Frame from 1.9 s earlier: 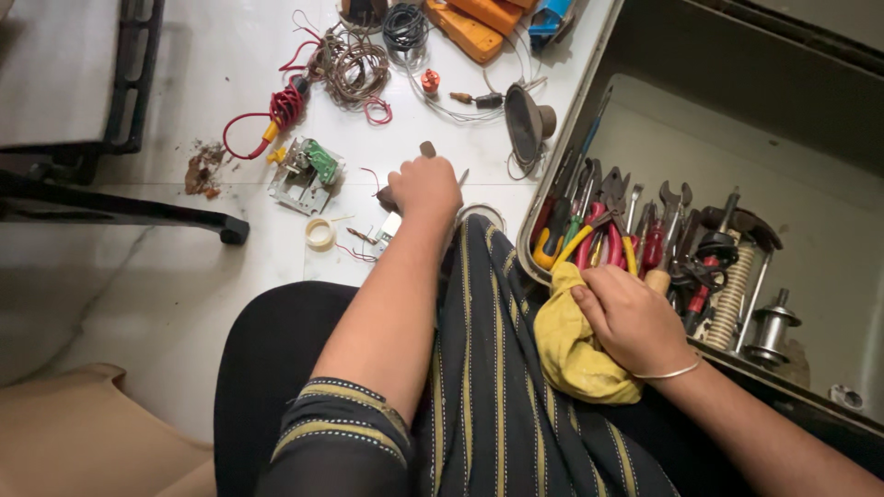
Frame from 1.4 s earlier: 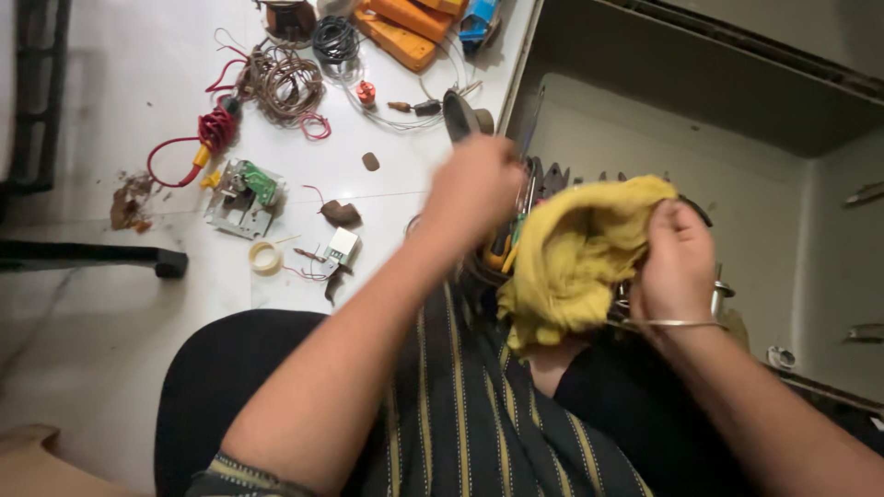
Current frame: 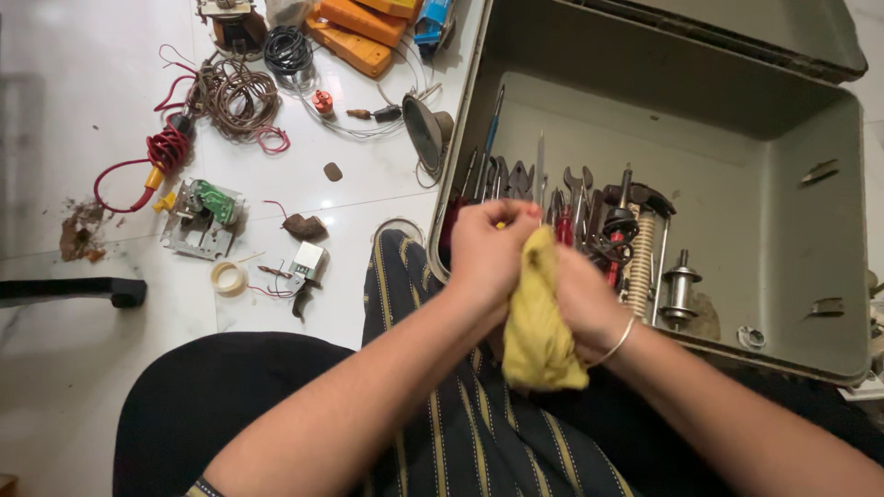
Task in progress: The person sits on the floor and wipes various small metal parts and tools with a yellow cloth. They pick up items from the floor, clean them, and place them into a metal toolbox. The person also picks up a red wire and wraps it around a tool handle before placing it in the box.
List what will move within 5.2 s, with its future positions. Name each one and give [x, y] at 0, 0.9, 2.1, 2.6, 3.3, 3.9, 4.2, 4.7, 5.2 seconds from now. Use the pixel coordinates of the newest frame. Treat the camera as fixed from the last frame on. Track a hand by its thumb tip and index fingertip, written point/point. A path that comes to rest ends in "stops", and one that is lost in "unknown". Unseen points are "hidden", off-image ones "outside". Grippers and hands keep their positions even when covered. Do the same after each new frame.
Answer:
yellow cloth: [539, 320] [495, 400] [498, 407] [498, 404] [542, 356] [527, 305] [523, 299] [517, 290] [528, 295]
thin metal hand tool: [540, 186] [474, 169] hidden hidden hidden hidden hidden hidden hidden
soldering iron with red cord: [175, 135] [175, 135] [175, 135] [175, 135] [175, 135] [175, 135] [175, 135] [194, 140] [178, 97]
metal mechanism with green circuit board: [203, 220] [203, 220] [203, 220] [203, 220] [203, 220] [203, 220] [203, 220] [247, 209] [273, 212]
tangled brown wire bundle: [236, 99] [236, 99] [236, 99] [236, 99] [236, 99] [236, 99] [236, 99] [240, 91] [259, 99]
left hand: [536, 213]/[538, 215] [486, 181]/[476, 186] [548, 265]/[527, 230] [548, 263]/[507, 228] [546, 239]/[526, 222] [339, 168]/[320, 152] [267, 158]/[266, 138] [213, 178]/[175, 166] [232, 133]/[189, 136]
right hand: [531, 253]/[513, 260] [475, 399]/[475, 366] [477, 385]/[472, 358] [477, 382]/[464, 347] [525, 306]/[518, 292] [522, 275]/[536, 273] [520, 272]/[533, 272] [517, 269]/[526, 266] [521, 271]/[540, 262]

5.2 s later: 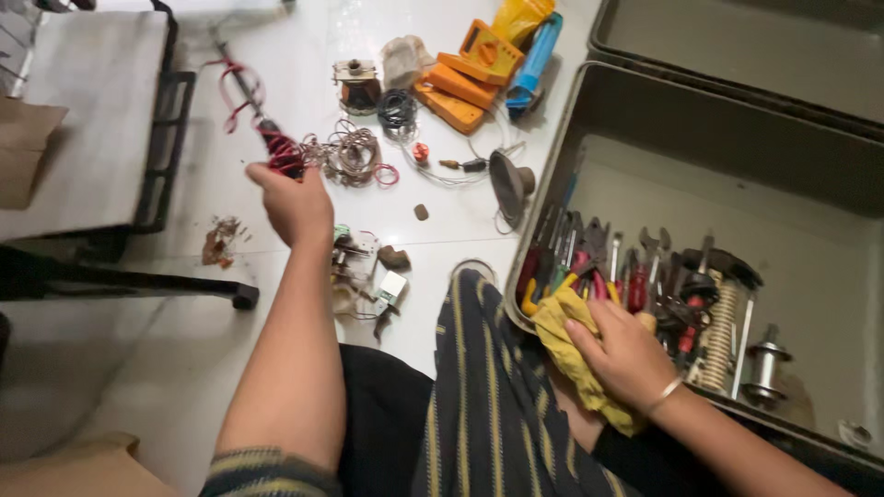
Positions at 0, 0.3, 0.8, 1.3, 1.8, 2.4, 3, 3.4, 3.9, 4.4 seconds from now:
yellow cloth: [577, 352] [553, 364] [600, 449] stops
soldering iron with red cord: [276, 141] [460, 232] [625, 307] [645, 321] [651, 327] [635, 351] [589, 266] [586, 374] [519, 202] [561, 335]
left hand: [309, 167]/[273, 167] [461, 250]/[453, 251] [591, 349]/[569, 300] [598, 358]/[578, 320] [601, 345]/[594, 351] [593, 382]/[591, 351] [558, 293]/[559, 300] [567, 391]/[560, 356] [493, 232]/[498, 240] [554, 362]/[553, 319]
right hand: [569, 324]/[588, 316] [535, 339]/[544, 315] [716, 269]/[731, 262] [689, 284]/[699, 274] [732, 267]/[723, 254] [846, 243]/[832, 242] [804, 253]/[788, 258] [843, 234]/[826, 236] [817, 244]/[800, 249] outside

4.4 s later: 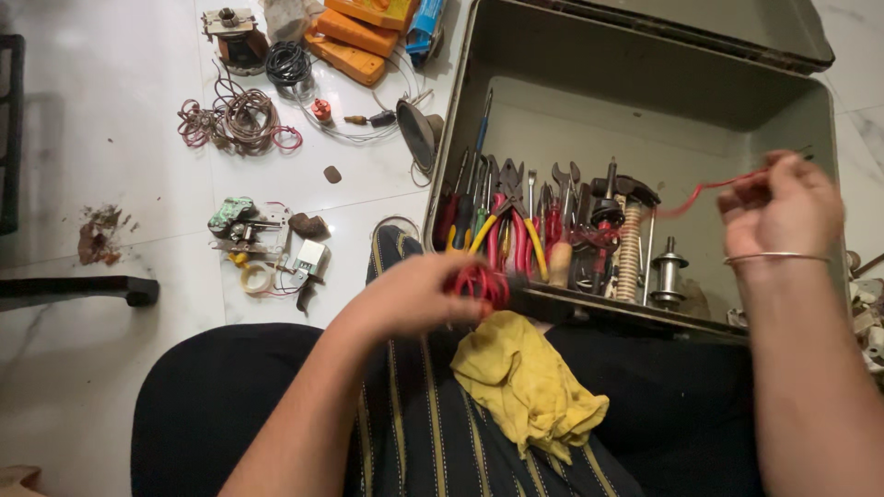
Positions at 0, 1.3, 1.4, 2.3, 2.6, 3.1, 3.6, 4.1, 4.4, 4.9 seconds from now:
soldering iron with red cord: [486, 287] [521, 232] [527, 236] [510, 287] [423, 190] [520, 274] [453, 174] [461, 211] [471, 200] [501, 221]
left hand: [483, 314]/[481, 274] [489, 261]/[507, 245] [494, 266]/[516, 249] [498, 310]/[481, 295] [448, 217]/[431, 218] [483, 272]/[508, 267] [428, 201]/[441, 226] [453, 232]/[450, 252] [454, 225]/[463, 242] [475, 241]/[483, 261]
right hand: [790, 157]/[775, 160] [557, 263]/[542, 231] [530, 318]/[513, 280] [683, 166]/[669, 181] [662, 195]/[654, 212] [693, 167]/[694, 175] [798, 143]/[778, 169] [822, 160]/[798, 178] [688, 196]/[693, 177] [560, 242]/[561, 262]

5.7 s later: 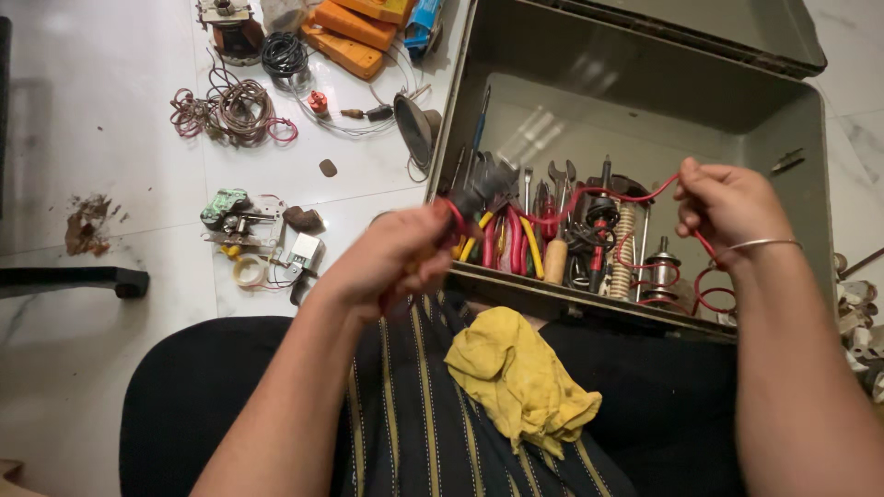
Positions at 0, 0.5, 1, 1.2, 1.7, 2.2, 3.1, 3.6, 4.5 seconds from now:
soldering iron with red cord: [483, 191] [510, 268] [518, 273] [515, 268] [475, 220] [401, 160] [474, 202] [443, 197] [558, 279]
left hand: [444, 217]/[468, 240] [488, 285]/[470, 287] [503, 305]/[488, 262] [503, 299]/[489, 255] [474, 237]/[452, 238] [389, 181]/[419, 201] [457, 220]/[458, 249] [445, 221]/[424, 212] [512, 285]/[510, 305]
right hand: [687, 160]/[680, 190] [751, 138]/[730, 177] [760, 130]/[735, 166] [790, 122]/[755, 167] [803, 131]/[773, 174] [726, 164]/[726, 188] [593, 204]/[591, 186] [607, 215]/[609, 212] [522, 272]/[522, 261]

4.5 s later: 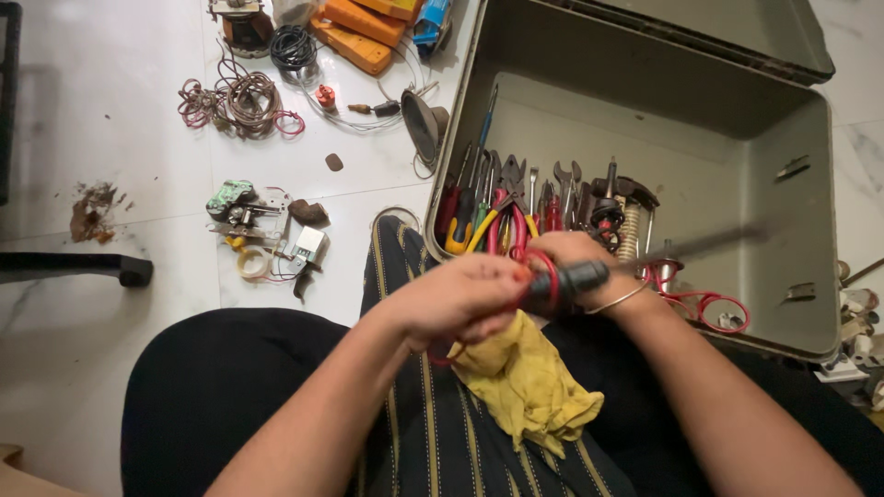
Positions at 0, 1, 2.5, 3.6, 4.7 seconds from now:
soldering iron with red cord: [569, 280] [544, 301] [547, 302] [531, 221] [529, 205]
left hand: [524, 284]/[520, 305] [513, 299]/[530, 293] [523, 301]/[544, 299] [497, 230]/[515, 222] [501, 241]/[499, 203]
right hand: [531, 272]/[531, 260] [609, 216]/[614, 209] [622, 241]/[624, 229] [560, 221]/[557, 232] [517, 255]/[523, 268]

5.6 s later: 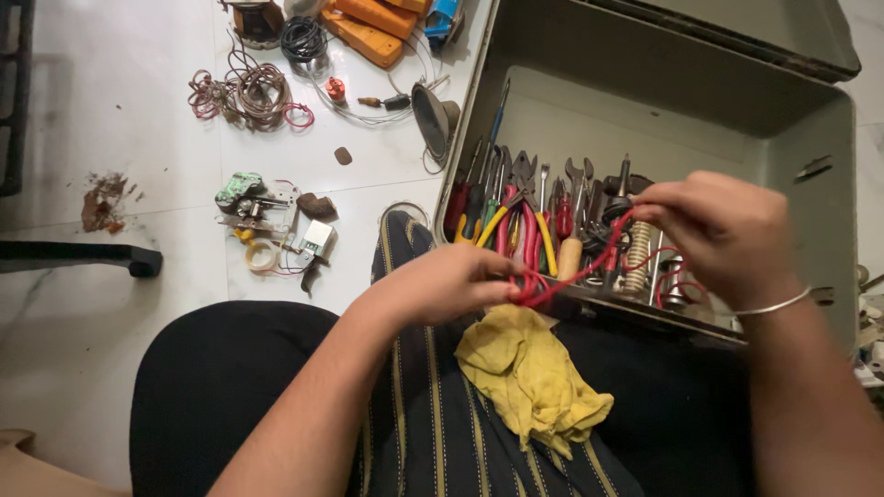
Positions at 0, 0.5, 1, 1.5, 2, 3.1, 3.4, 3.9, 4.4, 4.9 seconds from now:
soldering iron with red cord: [532, 290] [588, 303] [486, 203] [553, 288] [579, 340] [537, 288] [555, 349] [565, 234] [498, 186] [567, 288]
left hand: [515, 293]/[522, 277] [537, 294]/[530, 318] [481, 213]/[450, 231] [537, 288]/[524, 300] [536, 315]/[527, 336] [511, 287]/[524, 285] [518, 322]/[545, 335] [510, 242]/[547, 235] [481, 207]/[480, 195] [537, 292]/[550, 274]
right hand: [633, 211]/[640, 200] [540, 272]/[535, 262] [530, 282]/[527, 267] [615, 265]/[610, 238] [646, 299]/[630, 296] [593, 292]/[591, 278] [616, 305]/[611, 302] [554, 232]/[544, 239] [520, 294]/[524, 299] [646, 231]/[668, 212]

